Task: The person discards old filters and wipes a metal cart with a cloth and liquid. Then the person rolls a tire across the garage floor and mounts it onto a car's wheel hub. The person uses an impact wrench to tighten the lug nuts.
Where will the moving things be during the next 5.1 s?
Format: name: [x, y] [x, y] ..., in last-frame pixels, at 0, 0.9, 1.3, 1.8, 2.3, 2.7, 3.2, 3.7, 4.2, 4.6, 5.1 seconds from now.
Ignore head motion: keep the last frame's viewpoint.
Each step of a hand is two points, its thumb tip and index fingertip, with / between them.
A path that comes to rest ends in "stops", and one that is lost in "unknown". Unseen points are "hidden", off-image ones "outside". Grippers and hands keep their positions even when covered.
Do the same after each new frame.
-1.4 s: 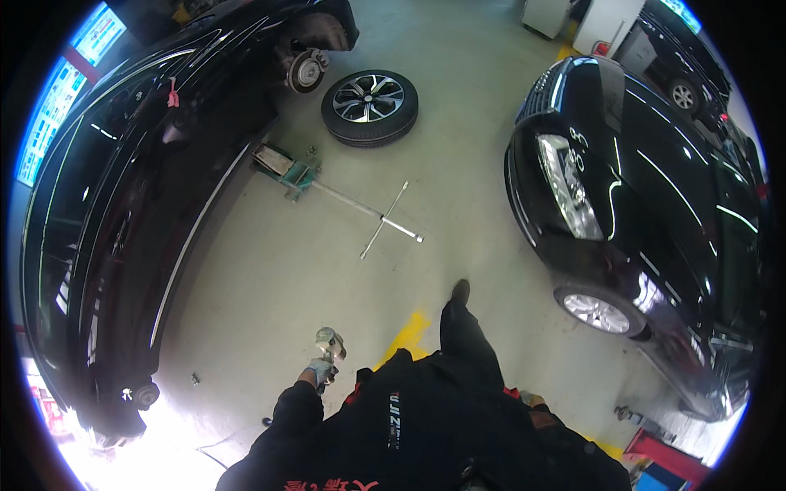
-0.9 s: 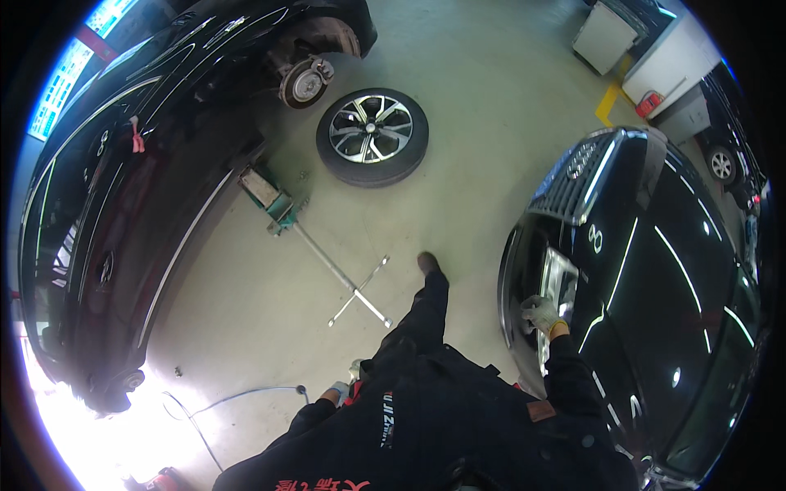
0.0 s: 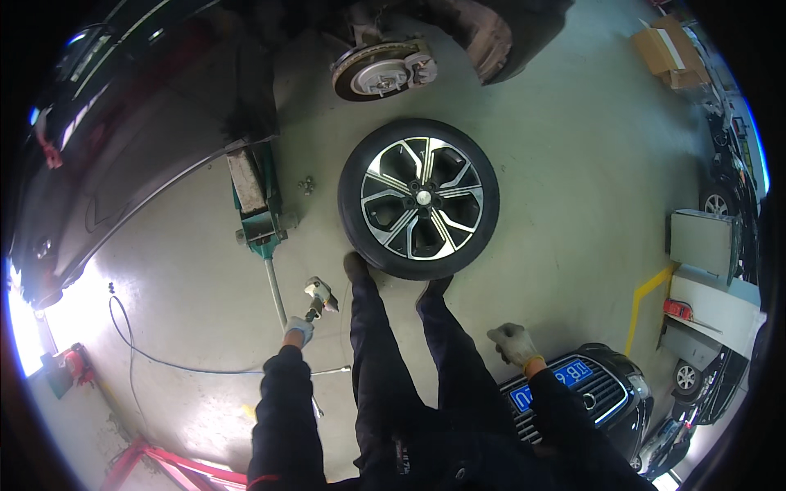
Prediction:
black tire with alloy rim: [420, 199] [420, 199] [415, 197] [421, 194] [427, 172] [461, 170] [474, 190] [440, 189] [392, 180] [441, 176] [446, 183]
silver pneumatic impact wrench: [319, 297] [303, 261] stops
left hand: [311, 327]/[305, 332] [330, 266]/[341, 269] [385, 279]/[380, 277] [357, 293]/[355, 296] [363, 217]/[358, 218] [419, 144]/[408, 140] [519, 170]/[521, 158] [393, 121]/[390, 111] [281, 204]/[277, 203] [378, 238]/[369, 240] [424, 147]/[417, 135]
right hand: [490, 336]/[496, 341] [345, 275]/[349, 253] [415, 227]/[418, 239] [428, 196]/[439, 214] [480, 167]/[478, 175] [507, 229]/[501, 222] [590, 225]/[587, 227] [530, 224]/[537, 218] [470, 165]/[484, 144] [517, 123]/[510, 120] [549, 218]/[537, 215]

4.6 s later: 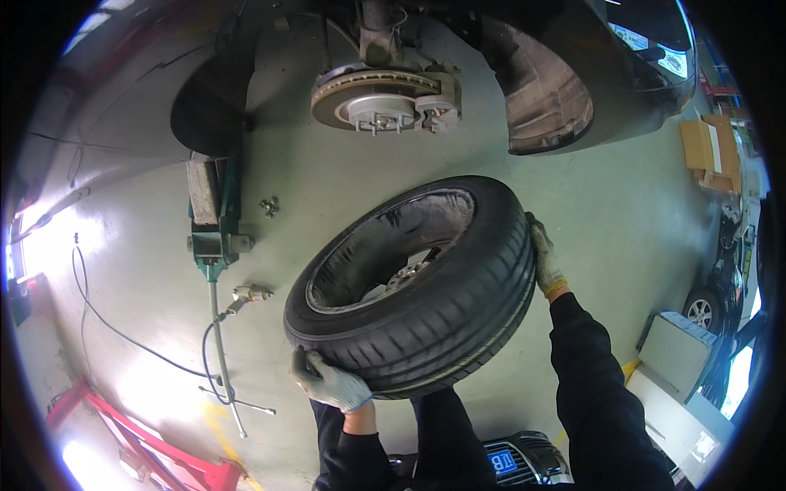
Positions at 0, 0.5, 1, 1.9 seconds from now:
black tire with alloy rim: [410, 286] [421, 280] [391, 252] [389, 168]
left hand: [309, 352]/[300, 346] [390, 272]/[385, 255] [240, 237]/[232, 225] [249, 140]/[240, 126]
right hand: [536, 231]/[528, 216] [527, 329]/[516, 317] [503, 305]/[513, 289] [521, 185]/[522, 178]

